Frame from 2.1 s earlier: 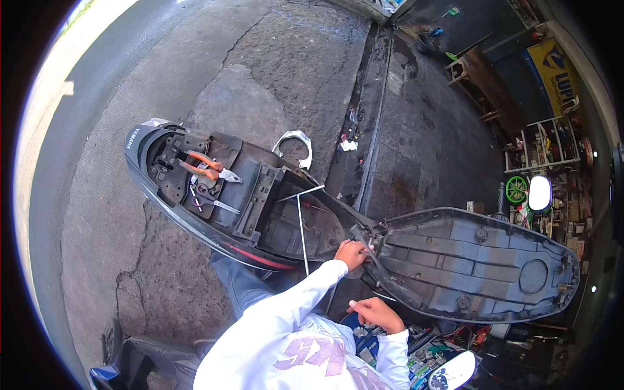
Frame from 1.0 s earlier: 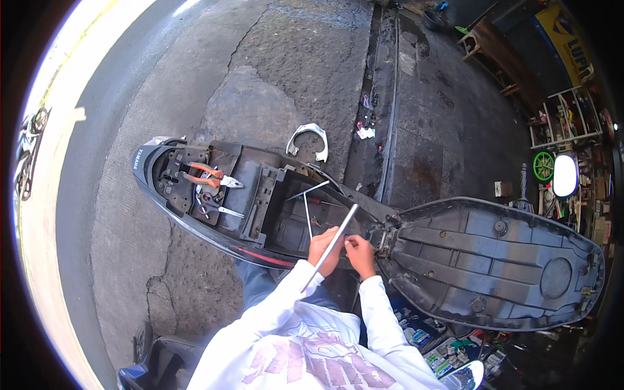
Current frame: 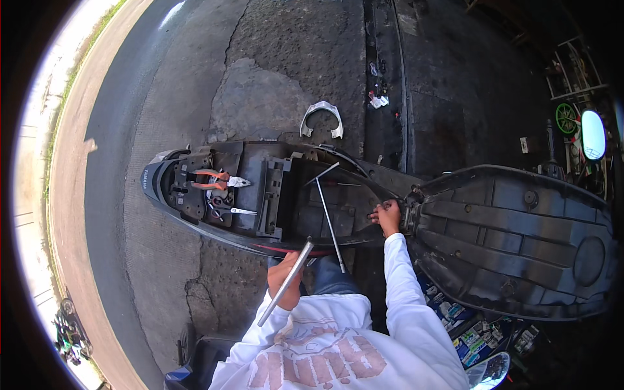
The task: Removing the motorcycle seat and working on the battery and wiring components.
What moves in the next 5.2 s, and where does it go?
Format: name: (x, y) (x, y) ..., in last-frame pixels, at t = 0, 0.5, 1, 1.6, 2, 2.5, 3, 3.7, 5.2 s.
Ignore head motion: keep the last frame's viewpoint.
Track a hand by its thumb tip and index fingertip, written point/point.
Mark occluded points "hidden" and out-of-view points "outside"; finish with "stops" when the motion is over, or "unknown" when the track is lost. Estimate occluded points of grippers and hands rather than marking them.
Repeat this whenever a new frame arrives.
T-handle socket wrench with dark shaft: (290, 273) (278, 275) (274, 271) (273, 269) (272, 265) (269, 266) (270, 264) (269, 262) (278, 248)
left hand: (296, 269)/(295, 277) (281, 271)/(282, 281) (277, 265)/(280, 277) (278, 261)/(278, 272) (276, 257)/(278, 267) (274, 256)/(276, 266) (273, 254)/(277, 264) (274, 252)/(275, 262) (275, 238)/(281, 255)
right hand: (379, 204)/(381, 204) (380, 204)/(382, 203) (379, 208)/(379, 204) (376, 204)/(378, 201) (375, 207)/(380, 205) (377, 204)/(381, 206) (373, 201)/(375, 202) (374, 203)/(377, 206) (362, 277)/(362, 278)

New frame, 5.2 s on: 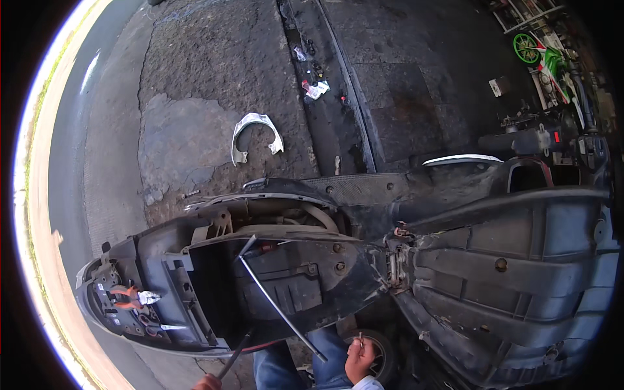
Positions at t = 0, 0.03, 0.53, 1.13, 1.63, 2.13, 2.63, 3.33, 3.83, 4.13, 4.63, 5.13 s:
T-handle socket wrench with dark shaft: (228, 366) (229, 361) (231, 353) (234, 343) (231, 360) (204, 351) (214, 349) (215, 340) outside (372, 329) (384, 281) (393, 263)
small brass-colored bolt: (361, 336) (360, 334) (365, 340) (358, 346) (376, 338) hidden hidden hidden hidden hidden hidden hidden
left hand: (218, 358)/(237, 368) (220, 351)/(239, 361) (229, 322)/(245, 333) (208, 333)/(227, 342) (211, 364)/(224, 374) (198, 340)/(217, 348) (211, 339)/(229, 344) (218, 329)/(230, 340) (368, 386)/(360, 386) (379, 332)/(372, 318) (378, 267)/(391, 279) (375, 257)/(380, 258)
right hand: (354, 341)/(355, 341) (355, 340)/(356, 338) (363, 345)/(360, 345) (356, 351)/(354, 350) (372, 344)/(370, 343) (325, 372)/(328, 350) outside (338, 370)/(320, 356) outside (411, 337)/(401, 354) (398, 298)/(392, 299) (404, 272)/(401, 279)

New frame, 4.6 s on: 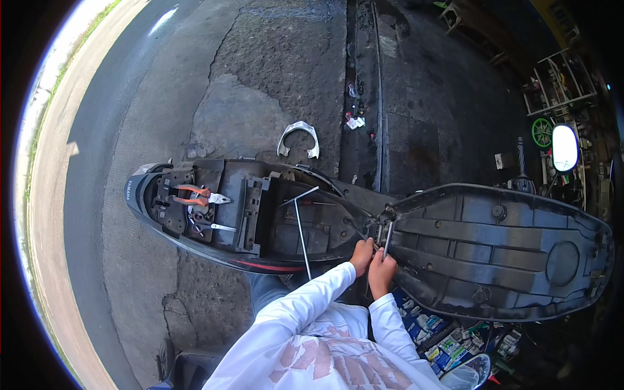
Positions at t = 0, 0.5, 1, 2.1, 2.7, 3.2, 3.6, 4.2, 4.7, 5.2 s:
T-handle socket wrench with dark shaft: (373, 243) (382, 231) (380, 212) (369, 225) (356, 225) (373, 222) (367, 216) (357, 211) (367, 227) (354, 205)
left hand: (371, 236)/(377, 246) (372, 228)/(373, 233) (384, 224)/(384, 211) (365, 229)/(358, 240) (359, 240)/(354, 227) (367, 225)/(374, 220) (360, 220)/(366, 214) (357, 171)/(350, 185) (345, 230)/(352, 247) (348, 235)/(354, 233)
right hand: (382, 250)/(377, 255) (389, 231)/(385, 240) (371, 223)/(373, 225) (376, 225)/(384, 218) (373, 233)/(365, 227) (373, 219)/(383, 223) (363, 228)/(367, 222) (362, 225)/(363, 211) (378, 210)/(375, 208) (342, 212)/(355, 208)

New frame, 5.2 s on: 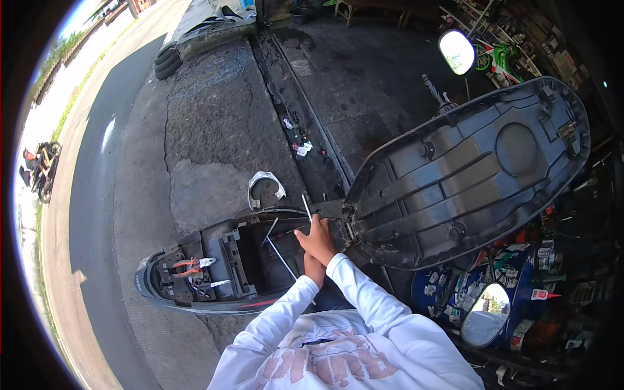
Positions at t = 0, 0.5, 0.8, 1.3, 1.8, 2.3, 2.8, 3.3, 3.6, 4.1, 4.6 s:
T-handle socket wrench with dark shaft: (311, 218) (327, 205) (319, 207) (320, 218) (326, 215) (305, 220) (315, 218) (321, 220) (321, 218) (315, 223) (316, 236)
left hand: (319, 245)/(324, 241) (323, 226)/(325, 208) (320, 216)/(315, 207) (324, 227)/(314, 225) (334, 225)/(332, 234) (345, 232)/(353, 234) (317, 221)/(305, 216) (322, 236)/(325, 241) (327, 232)/(332, 238) (311, 227)/(307, 216) (341, 231)/(347, 226)
right hand: (303, 229)/(314, 220) (330, 209)/(335, 213) (322, 219)/(328, 217) (321, 218)/(322, 203) (319, 207)/(324, 204) (312, 223)/(308, 214) (313, 221)/(318, 219) (311, 228)/(310, 222) (321, 217)/(320, 214) (333, 230)/(317, 219) (291, 233)/(284, 232)

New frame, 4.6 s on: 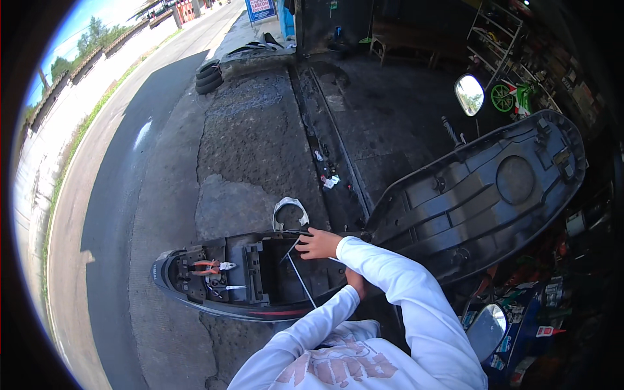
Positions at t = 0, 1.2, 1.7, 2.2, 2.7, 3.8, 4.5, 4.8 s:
T-handle socket wrench with dark shaft: (331, 258) (330, 240) (335, 238) (327, 250) (339, 245) (343, 248) (331, 249) (334, 236)
left hand: (355, 256)/(361, 253) (340, 250)/(342, 246) (340, 252)/(341, 247) (340, 249)/(341, 246) (345, 250)/(345, 246) (352, 253)/(351, 241) (344, 254)/(337, 247) (345, 248)/(338, 233)
right hand: (309, 252)/(302, 251) (341, 248)/(339, 241) (342, 249)/(340, 240) (329, 235)/(343, 237) (333, 250)/(327, 248) (371, 287)/(366, 287) (368, 321)/(363, 321) (370, 322)/(366, 320)

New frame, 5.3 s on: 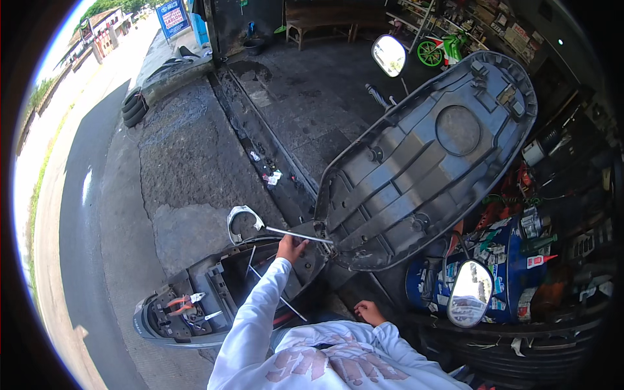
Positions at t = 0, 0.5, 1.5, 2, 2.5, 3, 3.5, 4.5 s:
T-handle socket wrench with dark shaft: (297, 237) (299, 236) (258, 255) (200, 309) (254, 294) (266, 292) (265, 295) (224, 344)
silver T-handle socket wrench: (279, 295) (279, 295) (279, 295) (278, 291) (278, 293) (277, 299) (268, 303) (219, 349)
left hand: (306, 241)/(299, 237) (306, 239)/(299, 238) (270, 251)/(268, 249) (193, 299)/(195, 295) (252, 285)/(257, 288) (272, 288)/(270, 291) (268, 291)/(269, 298) (225, 335)/(234, 335)
right hand: (359, 308)/(354, 308) (360, 312)/(356, 312) (352, 308)/(350, 306) (277, 289)/(282, 283) (276, 289)/(277, 298) (273, 294)/(268, 298) (281, 295)/(281, 297) (258, 282)/(263, 281)

